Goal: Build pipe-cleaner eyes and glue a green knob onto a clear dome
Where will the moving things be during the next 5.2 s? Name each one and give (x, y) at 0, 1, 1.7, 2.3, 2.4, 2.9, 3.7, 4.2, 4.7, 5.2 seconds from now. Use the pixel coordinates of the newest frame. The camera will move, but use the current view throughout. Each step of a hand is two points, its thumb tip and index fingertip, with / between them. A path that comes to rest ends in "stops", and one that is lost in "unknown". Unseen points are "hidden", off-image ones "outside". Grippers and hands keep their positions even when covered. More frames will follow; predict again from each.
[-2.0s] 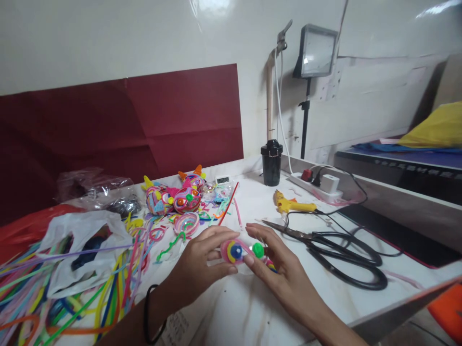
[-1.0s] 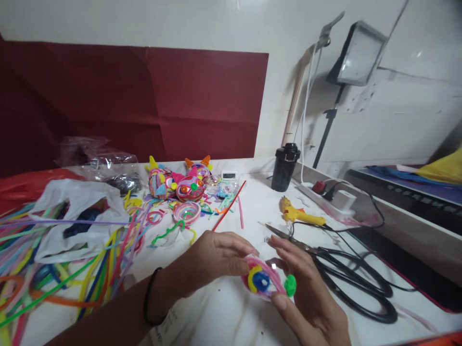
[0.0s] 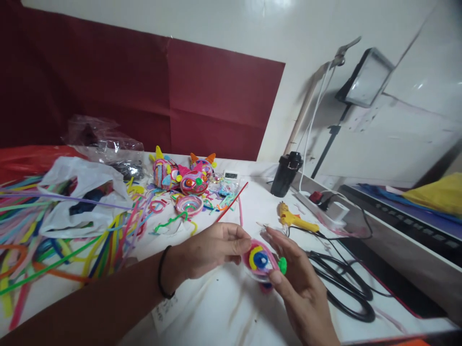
clear dome with green knob: (271, 266) (269, 229) (264, 222) (252, 227) (251, 228) (250, 230) (250, 227) (251, 228) (250, 232) (249, 235)
pink pipe-cleaner eye: (260, 260) (257, 222) (251, 216) (243, 223) (242, 223) (243, 226) hidden hidden hidden (236, 221)
pink pipe-cleaner eye: (266, 285) (266, 285) (266, 285) (266, 285) (266, 285) (266, 285) (266, 285) (266, 285) (268, 272) (272, 275)
left hand: (257, 242)/(251, 247) (255, 210)/(254, 202) (258, 198)/(254, 202) (253, 204)/(246, 210) (251, 204)/(245, 212) (249, 203)/(245, 212) (258, 211)/(244, 214) (257, 216)/(243, 213) (259, 221)/(243, 216) (258, 222)/(243, 217)
right hand: (271, 268)/(273, 239) (268, 229)/(269, 210) (258, 221)/(264, 205) (247, 227)/(254, 207) (246, 229)/(252, 209) (247, 232)/(253, 209) (248, 237)/(247, 208) (259, 236)/(260, 209) (268, 283)/(264, 261) (271, 274)/(278, 272)

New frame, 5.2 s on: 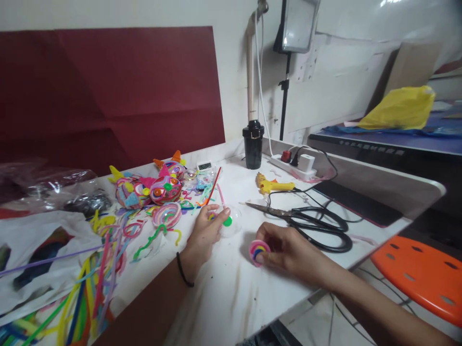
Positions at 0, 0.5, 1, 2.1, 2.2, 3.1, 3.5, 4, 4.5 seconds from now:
pink pipe-cleaner eye: (259, 253) (246, 210) (243, 212) (241, 215) (240, 216) (239, 221) stops
right hand: (256, 253)/(262, 248) (241, 209)/(247, 210) (238, 210)/(246, 212) (236, 217)/(234, 210) (236, 217)/(234, 209) (239, 220)/(235, 208) stops

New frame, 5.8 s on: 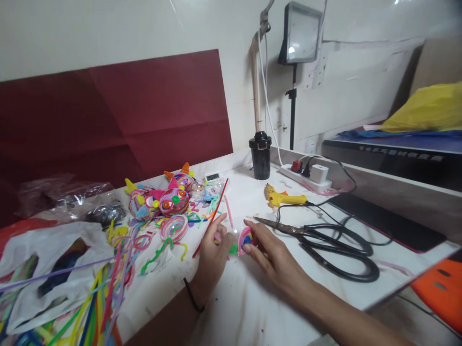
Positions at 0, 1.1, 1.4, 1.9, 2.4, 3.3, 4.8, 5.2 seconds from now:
clear dome with green knob: (233, 243) (233, 245) (234, 245) (231, 247) (227, 248) (231, 243) (238, 235) (237, 240)
pink pipe-cleaner eye: (218, 238) (213, 240) (213, 241) (217, 237) (218, 238) (221, 240) (233, 238) (237, 261)
pink pipe-cleaner eye: (246, 240) (245, 244) (246, 245) (247, 244) (243, 237) (258, 252) (262, 261) (262, 261)
left hand: (232, 227)/(227, 217) (226, 229)/(223, 220) (228, 234)/(220, 216) (230, 230)/(221, 217) (219, 216)/(225, 229) (220, 222)/(224, 222) (220, 225)/(226, 229) (223, 227)/(226, 229)
right hand: (247, 244)/(241, 223) (248, 249)/(240, 224) (248, 249)/(240, 224) (244, 247)/(240, 225) (235, 236)/(238, 228) (254, 253)/(253, 239) (243, 241)/(249, 254) (253, 270)/(262, 281)

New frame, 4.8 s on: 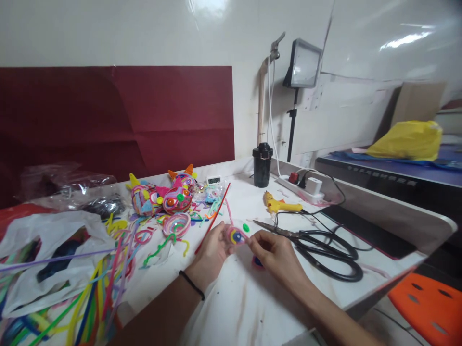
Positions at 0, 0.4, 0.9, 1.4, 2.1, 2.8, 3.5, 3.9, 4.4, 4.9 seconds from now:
clear dome with green knob: (244, 232) (242, 236) (241, 234) (233, 220) (212, 226) (224, 234) (228, 231) stops
pink pipe-cleaner eye: (236, 236) (239, 257) (242, 272) stops
left hand: (224, 224)/(230, 228) (227, 225)/(229, 228) (228, 224)/(228, 226) (219, 215)/(223, 213) (196, 224)/(200, 225) (211, 233)/(212, 232) (225, 229)/(220, 225) (224, 245)/(223, 239) (235, 279)/(238, 259) (232, 279)/(240, 258)
right hand: (247, 238)/(251, 251) (255, 265)/(263, 276) (257, 240)/(256, 242) (243, 212)/(242, 213) (244, 259)/(246, 256) (249, 232)/(249, 235) (262, 220)/(262, 225) (322, 247)/(319, 249) (326, 251)/(320, 251) (278, 207)/(275, 200)

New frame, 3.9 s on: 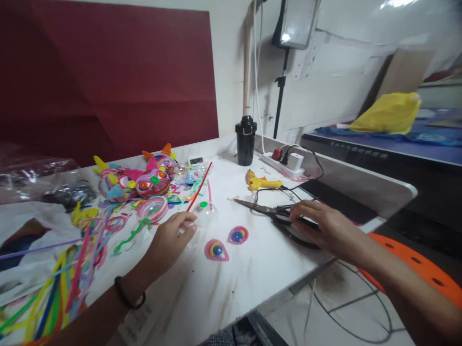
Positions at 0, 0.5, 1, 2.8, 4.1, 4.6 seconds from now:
yellow glue gun: (263, 183) (263, 183) (258, 181) (265, 256) (252, 253) (253, 252)
left hand: (197, 228)/(197, 222) (209, 259)/(213, 240) (207, 259)/(215, 239) (210, 258)/(218, 249) (210, 258)/(216, 255) (210, 254)/(217, 254)
right hand: (293, 222)/(291, 224) (297, 225)/(292, 225) (257, 186)/(255, 178) (276, 268)/(271, 248) (262, 264)/(262, 250) (262, 264)/(262, 250)

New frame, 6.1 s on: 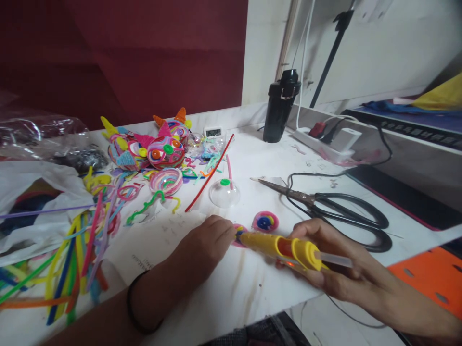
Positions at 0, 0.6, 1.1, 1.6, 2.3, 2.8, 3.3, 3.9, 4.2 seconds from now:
yellow glue gun: (285, 249) (281, 253) (284, 256) (287, 260) (301, 259) (306, 262) (313, 260) (316, 258) (317, 258)
right hand: (306, 263)/(293, 243) (304, 270)/(295, 252) (303, 271)/(298, 249) (310, 272)/(304, 253) (322, 273)/(313, 247) (328, 282)/(316, 254) (338, 287)/(320, 253) (348, 301)/(325, 246) (349, 300)/(330, 245)

